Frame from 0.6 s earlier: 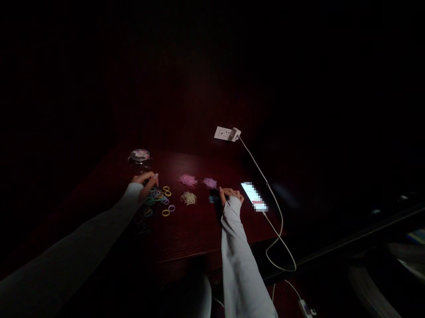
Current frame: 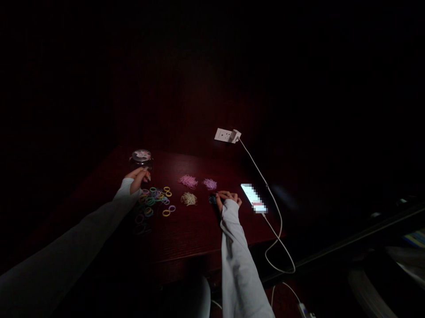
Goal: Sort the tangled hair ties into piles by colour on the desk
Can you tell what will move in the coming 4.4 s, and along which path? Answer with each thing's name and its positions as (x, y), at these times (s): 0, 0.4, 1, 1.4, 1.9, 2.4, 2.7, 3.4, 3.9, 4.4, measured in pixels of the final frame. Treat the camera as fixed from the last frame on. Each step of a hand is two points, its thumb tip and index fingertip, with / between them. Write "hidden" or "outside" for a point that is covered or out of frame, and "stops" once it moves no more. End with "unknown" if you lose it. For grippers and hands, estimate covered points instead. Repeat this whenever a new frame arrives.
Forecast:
left hand: (147, 169)/(146, 176) (150, 168)/(148, 177) (152, 169)/(149, 179) (154, 169)/(150, 180) (158, 176)/(158, 180) (160, 179)/(159, 185) (160, 178)/(160, 185) (160, 179)/(158, 185) (154, 173)/(152, 181) (161, 179)/(159, 188)
right hand: (217, 192)/(213, 195) (171, 190)/(170, 186) (165, 188)/(164, 184) (165, 190)/(163, 190) (163, 184)/(165, 185) (164, 182)/(164, 183) (164, 181)/(163, 185) (168, 182)/(169, 185) (176, 178)/(178, 183) (168, 184)/(169, 187)

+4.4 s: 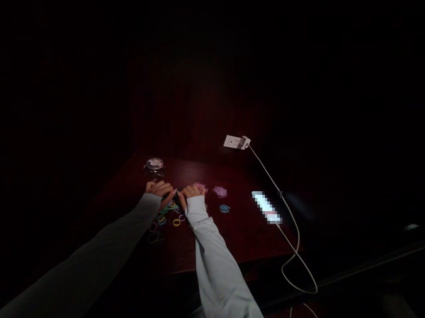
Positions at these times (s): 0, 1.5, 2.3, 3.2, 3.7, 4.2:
left hand: (173, 188)/(171, 196) (162, 179)/(161, 189) (168, 185)/(165, 194) stops
right hand: (179, 192)/(180, 195) (176, 191)/(175, 189) (175, 201)/(174, 199) (173, 201)/(173, 201) (180, 195)/(178, 191) (175, 193)/(173, 195)

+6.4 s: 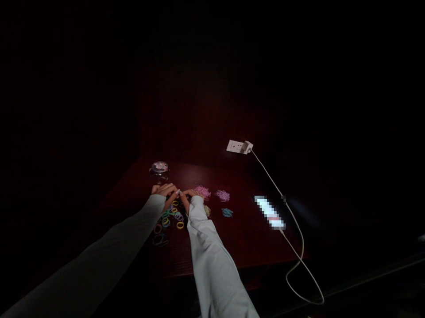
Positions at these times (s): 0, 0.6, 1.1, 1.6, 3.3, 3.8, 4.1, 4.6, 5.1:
small blue hair tie: (180, 192) (182, 189) (182, 194) (230, 207) hidden hidden hidden hidden hidden
left hand: (176, 190)/(176, 196) (170, 185)/(168, 192) (176, 191)/(175, 198) (175, 189)/(174, 197) (145, 170)/(152, 186) (161, 176)/(161, 194) unknown
right hand: (182, 191)/(178, 198) (191, 187)/(188, 193) (186, 193)/(183, 197) (234, 201)/(230, 205) (170, 202)/(170, 199) (169, 207)/(170, 202) (167, 209)/(168, 207) (171, 195)/(171, 199) (175, 191)/(172, 195)

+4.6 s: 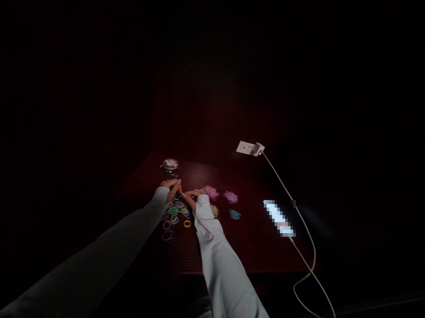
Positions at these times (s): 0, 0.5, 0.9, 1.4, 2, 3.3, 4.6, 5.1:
small blue hair tie: (182, 192) (186, 189) (187, 188) (192, 187) (191, 191) (190, 190) (237, 206) hidden
left hand: (180, 180)/(178, 192) (183, 186)/(180, 200) (187, 188)/(182, 200) (187, 189)/(186, 199) (191, 192)/(180, 208) (188, 192)/(181, 202) (188, 192)/(180, 203) (183, 184)/(178, 196)
right hand: (180, 192)/(180, 197) (185, 188)/(181, 192) (186, 188)/(181, 192) (195, 183)/(186, 189) (191, 186)/(189, 197) (191, 185)/(192, 198) (239, 200)/(236, 206) (239, 201)/(235, 206)

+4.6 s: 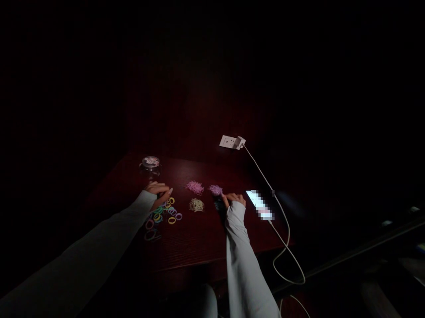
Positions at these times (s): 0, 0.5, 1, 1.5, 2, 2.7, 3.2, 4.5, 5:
left hand: (171, 189)/(163, 200) (165, 181)/(160, 194) (148, 168)/(145, 182) (127, 163)/(126, 176) (135, 166)/(133, 178) (138, 167)/(137, 177) (165, 176)/(163, 183) (169, 181)/(158, 192) (169, 182)/(161, 193)
right hand: (223, 192)/(220, 198) (223, 193)/(220, 198) (165, 189)/(164, 190) (155, 198)/(158, 197) (165, 193)/(164, 194) (160, 207)/(160, 205) (164, 192)/(165, 193) (172, 185)/(167, 185) (171, 186)/(162, 189)

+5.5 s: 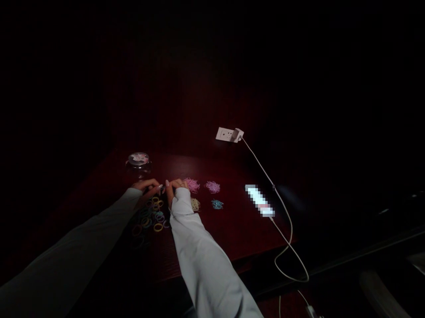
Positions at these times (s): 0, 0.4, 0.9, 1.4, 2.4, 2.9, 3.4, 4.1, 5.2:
small blue hair tie: (164, 185) (162, 186) (167, 186) (174, 185) hidden hidden hidden hidden hidden
left hand: (161, 187)/(158, 194) (160, 186)/(156, 193) (160, 187)/(156, 195) (161, 187)/(156, 195) (147, 175)/(144, 186) (151, 176)/(146, 187) (149, 174)/(145, 185) (120, 160)/(121, 171) (111, 159)/(126, 170)
right hand: (164, 185)/(159, 190) (162, 186)/(161, 192) (172, 182)/(173, 186) (186, 177)/(186, 181) (221, 195)/(221, 200) (194, 204)/(196, 195) (184, 204)/(184, 198) (152, 193)/(147, 190) (143, 194)/(147, 196)

